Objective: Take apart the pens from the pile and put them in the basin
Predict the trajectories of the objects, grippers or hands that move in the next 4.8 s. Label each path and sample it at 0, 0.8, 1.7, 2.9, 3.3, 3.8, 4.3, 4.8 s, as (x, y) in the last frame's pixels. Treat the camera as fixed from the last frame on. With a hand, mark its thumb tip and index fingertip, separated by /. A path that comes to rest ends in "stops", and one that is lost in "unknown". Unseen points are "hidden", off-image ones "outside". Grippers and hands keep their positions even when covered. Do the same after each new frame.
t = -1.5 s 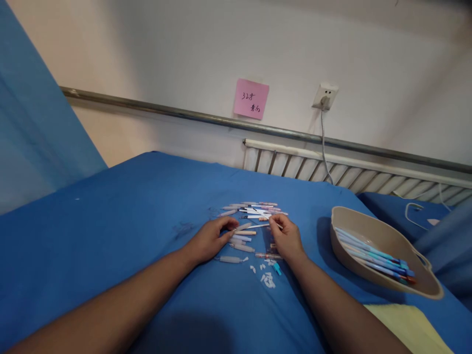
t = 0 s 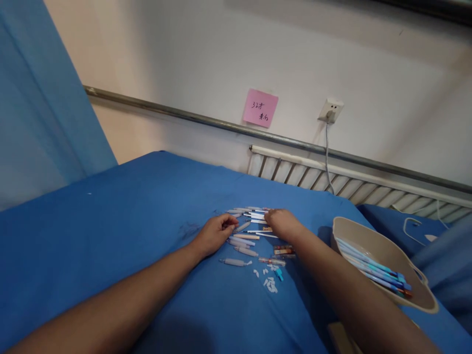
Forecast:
translucent gray pen barrel: (235, 263) (235, 263) (237, 255) (230, 242) (230, 240) (231, 242) (235, 252) (243, 272)
white pen refill with dark tip: hidden (267, 221) (276, 245) (268, 256) (269, 256) (268, 255) (261, 260) (254, 278)
left hand: (237, 227)/(239, 226) (233, 223)/(235, 221) (238, 261)/(238, 258) (238, 248)/(235, 245) (238, 247)/(235, 244) (239, 250)/(236, 246) (245, 261)/(241, 257) (252, 285)/(252, 280)
right hand: (272, 222)/(269, 224) (269, 235)/(268, 236) (286, 253)/(281, 254) (281, 259)/(279, 265) (281, 260)/(279, 265) (281, 259)/(280, 264) (277, 263)/(274, 268) (269, 281)/(261, 271)

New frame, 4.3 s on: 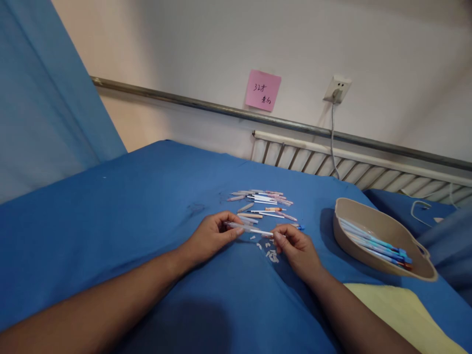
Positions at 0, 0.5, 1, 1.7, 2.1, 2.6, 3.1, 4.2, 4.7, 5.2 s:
translucent gray pen barrel: (237, 226) (244, 244) (247, 245) (249, 250) (256, 258) (249, 232) (245, 229) (245, 228) (247, 230) (244, 237)
white pen refill with dark tip: (260, 232) (254, 246) (257, 247) (261, 251) (266, 254) (256, 223) (252, 220) (253, 221) (256, 227) (256, 238)
orange patterned pen top: (271, 236) (271, 236) (271, 236) (271, 236) (271, 236) (271, 236) (271, 234) (278, 223) (276, 227) (272, 239)
left hand: (245, 231)/(242, 229) (252, 251)/(252, 248) (248, 253)/(252, 251) (254, 256)/(261, 255) (256, 268)/(265, 267) (252, 239)/(257, 234) (249, 233)/(253, 232) (248, 234)/(251, 232) (247, 236)/(252, 235) (247, 242)/(257, 241)
right hand: (275, 234)/(273, 239) (267, 248)/(260, 241) (272, 244)/(263, 240) (266, 253)/(260, 239) (276, 256)/(263, 230) (300, 213)/(300, 213) (281, 236)/(276, 235) (282, 226)/(280, 227) (283, 227)/(278, 227) (273, 240)/(267, 240)

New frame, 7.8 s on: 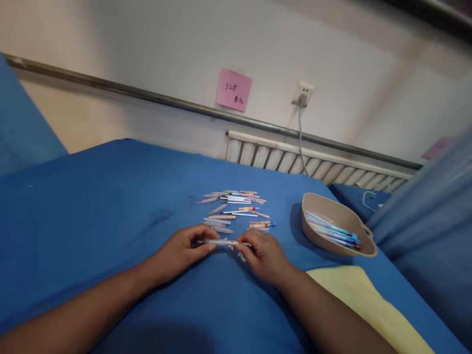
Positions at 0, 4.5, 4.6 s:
left hand: (220, 246)/(221, 245) (238, 302)/(247, 305) (240, 290)/(246, 293)

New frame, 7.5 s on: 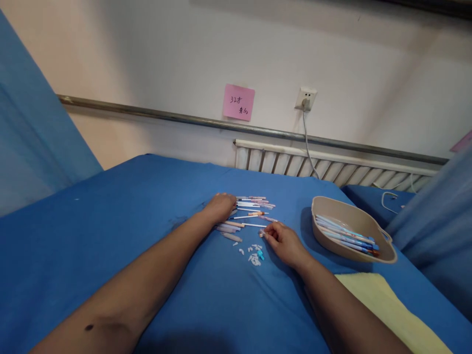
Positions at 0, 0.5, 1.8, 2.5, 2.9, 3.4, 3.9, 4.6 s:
white pen refill: hidden hidden (268, 223) (262, 228) (257, 228) (258, 231) (254, 233) (265, 253)
frosted pen barrel: hidden hidden (238, 224) (229, 227) (234, 226) (235, 226) (239, 227) (249, 251)
left hand: (236, 206)/(235, 209) (232, 203)/(232, 206) (243, 228)/(245, 213) (230, 233)/(231, 230) (232, 230)/(234, 229) (232, 224)/(231, 224) (235, 229)/(234, 227) (251, 257)/(250, 256)
right hand: (265, 234)/(264, 234) (266, 234)/(265, 234) (271, 224)/(270, 230) (271, 231)/(269, 236) (269, 232)/(268, 238) (267, 233)/(267, 239) (264, 235)/(265, 239) (276, 233)/(260, 227)

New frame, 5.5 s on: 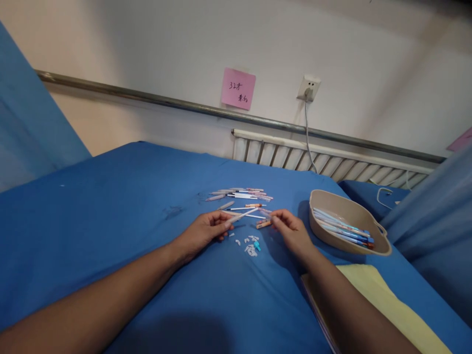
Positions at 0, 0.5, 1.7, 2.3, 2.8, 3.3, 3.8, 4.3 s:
white pen refill: (249, 212) (250, 219) (249, 233) (249, 231) (249, 231) (251, 232) (283, 208) hidden
frosted pen barrel: (233, 220) (235, 223) (238, 232) (241, 231) (242, 230) (243, 232) (275, 204) (324, 214)
pale pink pen top: (266, 212) (269, 216) (264, 233) (264, 233) (265, 232) (265, 233) (295, 215) (338, 218)
left hand: (235, 225)/(238, 221) (236, 228)/(237, 226) (240, 236)/(241, 233) (240, 230)/(239, 233) (239, 232)/(240, 222) (240, 233)/(239, 233) (236, 232)/(238, 223) (232, 230)/(234, 228)
right hand: (273, 219)/(269, 220) (273, 220)/(268, 220) (259, 235)/(255, 234) (259, 234)/(254, 233) (259, 234)/(254, 233) (258, 235)/(254, 233) (296, 218)/(289, 214) (337, 216)/(334, 219)

